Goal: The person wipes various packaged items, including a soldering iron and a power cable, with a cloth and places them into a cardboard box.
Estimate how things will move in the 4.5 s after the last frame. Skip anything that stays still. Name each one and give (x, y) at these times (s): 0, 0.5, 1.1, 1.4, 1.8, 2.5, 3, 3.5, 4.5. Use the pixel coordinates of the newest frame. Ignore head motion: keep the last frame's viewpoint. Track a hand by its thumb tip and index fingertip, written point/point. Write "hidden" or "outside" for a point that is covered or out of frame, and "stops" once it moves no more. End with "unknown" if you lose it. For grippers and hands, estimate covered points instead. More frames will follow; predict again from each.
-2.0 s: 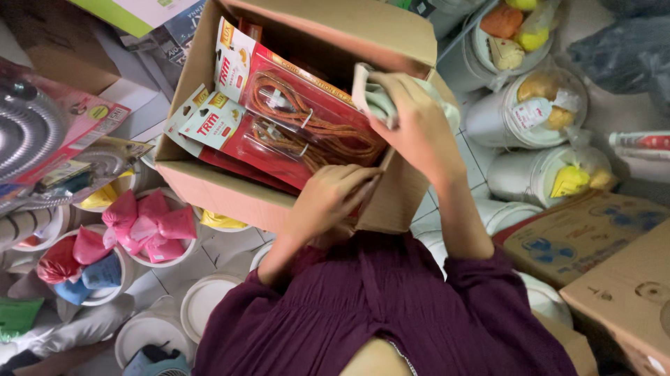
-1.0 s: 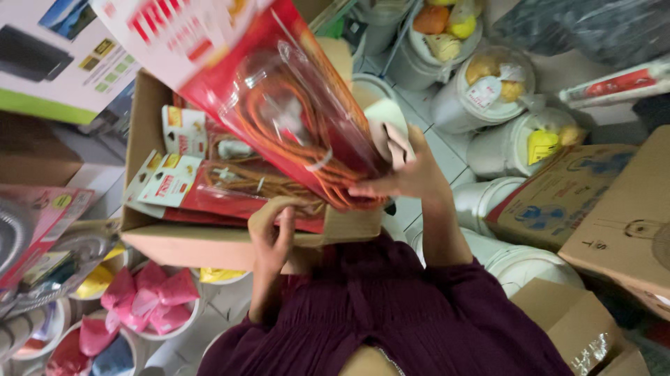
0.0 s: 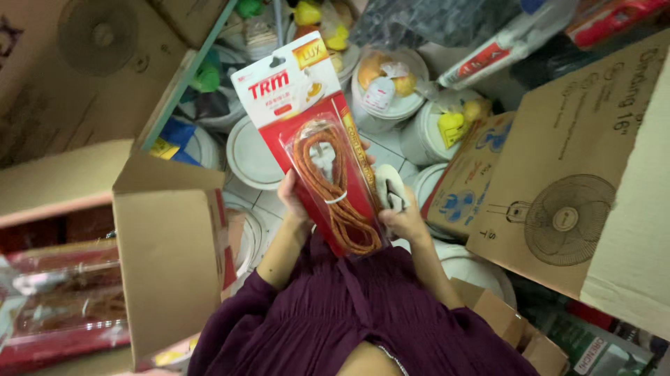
pale green cloth: (390, 188) (414, 68) outside outside outside outside outside outside (409, 33)
TRM orange power cable package: (312, 146) (299, 55) (324, 63) (325, 21) (347, 26) (321, 34) (329, 13) (330, 15) (358, 15)
left hand: (288, 177)/(339, 141) (273, 62)/(319, 49) (316, 62)/(340, 67) (314, 37)/(354, 35) (326, 27)/(354, 35) (319, 27)/(341, 33) (326, 29)/(351, 16) (320, 22)/(349, 12) (331, 23)/(363, 25)
right hand: (387, 209)/(383, 185) (410, 102)/(422, 65) outside outside outside outside outside outside (401, 48)/(417, 37)

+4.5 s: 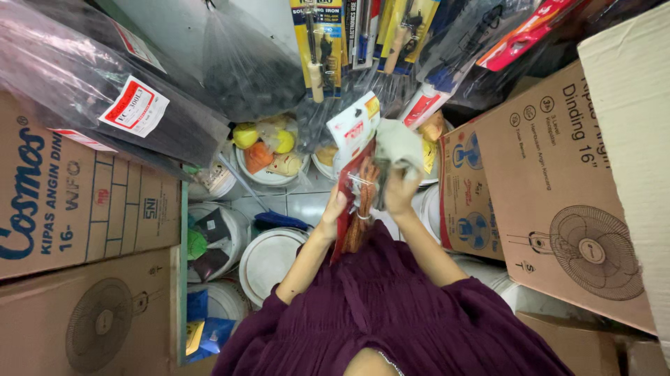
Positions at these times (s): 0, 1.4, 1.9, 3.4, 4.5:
pale green cloth: (400, 146) (387, 197) (353, 209) (358, 158) (294, 86)
TRM orange power cable package: (356, 172) (300, 166) (258, 173) (294, 128) (242, 45)
left hand: (337, 194)/(356, 163) (282, 193)/(299, 150) (242, 208)/(256, 148) (266, 159)/(273, 140) (207, 68)/(216, 58)
right hand: (401, 165)/(407, 143) (386, 214)/(393, 189) (356, 235)/(354, 224) (344, 165)/(339, 162) (280, 83)/(278, 79)

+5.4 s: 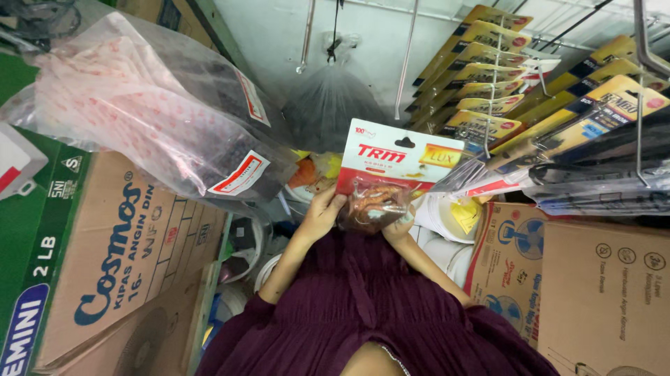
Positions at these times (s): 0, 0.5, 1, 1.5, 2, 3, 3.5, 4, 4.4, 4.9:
pale green cloth: (406, 200) (402, 183) (428, 145) (441, 151) (443, 150) (429, 146) (417, 137) (442, 136) (452, 141) (439, 139)
TRM orange power cable package: (385, 183) (355, 163) (357, 156) (367, 151) (366, 149) (353, 149) (350, 163) (366, 143) (374, 145) (364, 141)
left hand: (342, 196)/(348, 193) (313, 182)/(320, 176) (316, 174)/(325, 166) (321, 173)/(329, 164) (321, 174)/(330, 173) (312, 171)/(324, 169) (322, 171)/(329, 171) (354, 131)/(358, 130) (361, 133)/(363, 132) (347, 126)/(349, 127)
right hand: (381, 207)/(384, 197) (386, 189)/(391, 172) (400, 141)/(408, 131) (416, 144)/(420, 132) (416, 142)/(419, 133) (401, 142)/(404, 130) (397, 149)/(406, 123) (413, 138)/(441, 104) (423, 142)/(447, 113) (413, 136)/(426, 133)

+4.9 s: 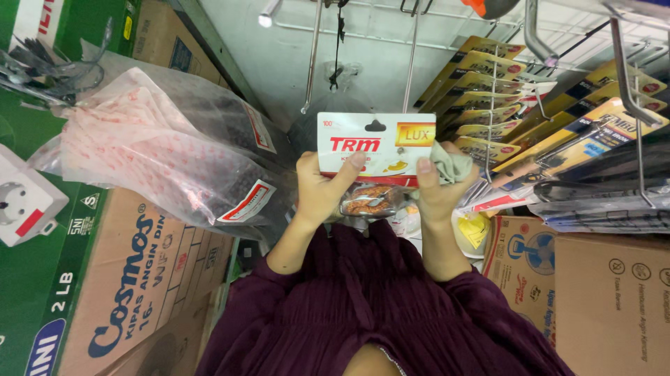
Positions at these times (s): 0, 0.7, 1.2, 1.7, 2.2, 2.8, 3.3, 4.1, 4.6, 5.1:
pale green cloth: (450, 164) (457, 28) (437, 64) (423, 273) outside outside outside outside outside outside
TRM orange power cable package: (377, 169) (389, 45) (380, 38) (424, 135) hidden hidden hidden hidden hidden hidden
left hand: (360, 156)/(362, 155) (382, 19)/(380, 13) (371, 47)/(349, 24) (413, 287)/(389, 254) outside outside outside outside outside outside
right hand: (424, 162)/(437, 158) (435, 24)/(435, 26) (411, 74)/(438, 59) (451, 281)/(449, 265) outside outside outside outside outside outside

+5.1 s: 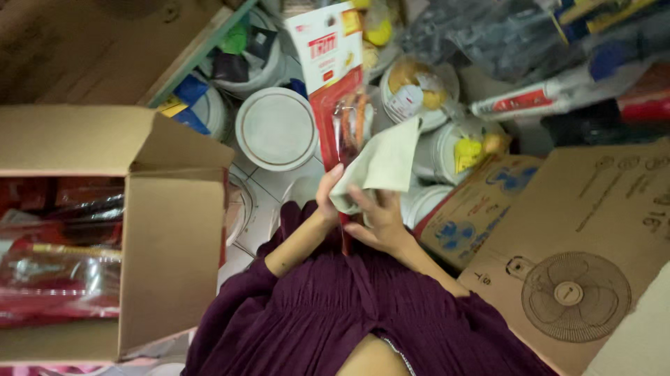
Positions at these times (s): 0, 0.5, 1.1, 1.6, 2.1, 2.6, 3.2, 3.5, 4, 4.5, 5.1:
pale green cloth: (382, 162) (401, 20) (431, 5) (604, 17) outside (388, 5) (471, 43) (440, 21) (372, 109) (410, 48) (492, 16)
TRM orange power cable package: (340, 110) (371, 130) (375, 99) (391, 58) (398, 35) outside outside outside outside outside (417, 4)
left hand: (333, 168)/(362, 166) (356, 151)/(386, 120) (356, 122)/(400, 100) (364, 72)/(398, 59) (381, 44)/(403, 44) (357, 14)/(388, 26) outside outside outside (368, 12)/(377, 10) (366, 16)/(377, 16)
right hand: (365, 208)/(370, 175) (404, 66)/(408, 34) (473, 29)/(466, 34) (633, 58)/(654, 53) (464, 6)/outside (374, 44)/(377, 25) (456, 66)/(466, 54) (410, 42)/(425, 19) (396, 120)/(395, 110) (369, 58)/(385, 51) (478, 2)/outside

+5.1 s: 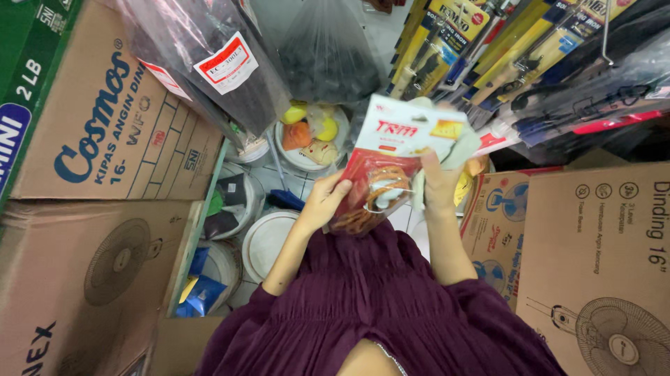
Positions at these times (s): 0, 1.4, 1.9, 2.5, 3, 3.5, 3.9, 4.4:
pale green cloth: (455, 151) (381, 187) (414, 171) (439, 214) (417, 213) (387, 241) (375, 274) (393, 240)
TRM orange power cable package: (389, 167) (362, 236) (368, 222) (391, 187) (323, 169) (282, 170) (285, 172) (269, 176)
left hand: (349, 181)/(355, 171) (368, 221)/(369, 212) (348, 212)/(351, 195) (325, 207)/(309, 173) (315, 192)/(339, 181) (293, 191)/(313, 178) (303, 193)/(322, 179) (291, 196)/(308, 181)
right hand: (439, 151)/(458, 122) (389, 191)/(394, 185) (452, 197)/(430, 169) (412, 202)/(419, 197) (380, 248)/(388, 218) (391, 247)/(394, 231) (389, 267)/(388, 254) (389, 253)/(397, 240)

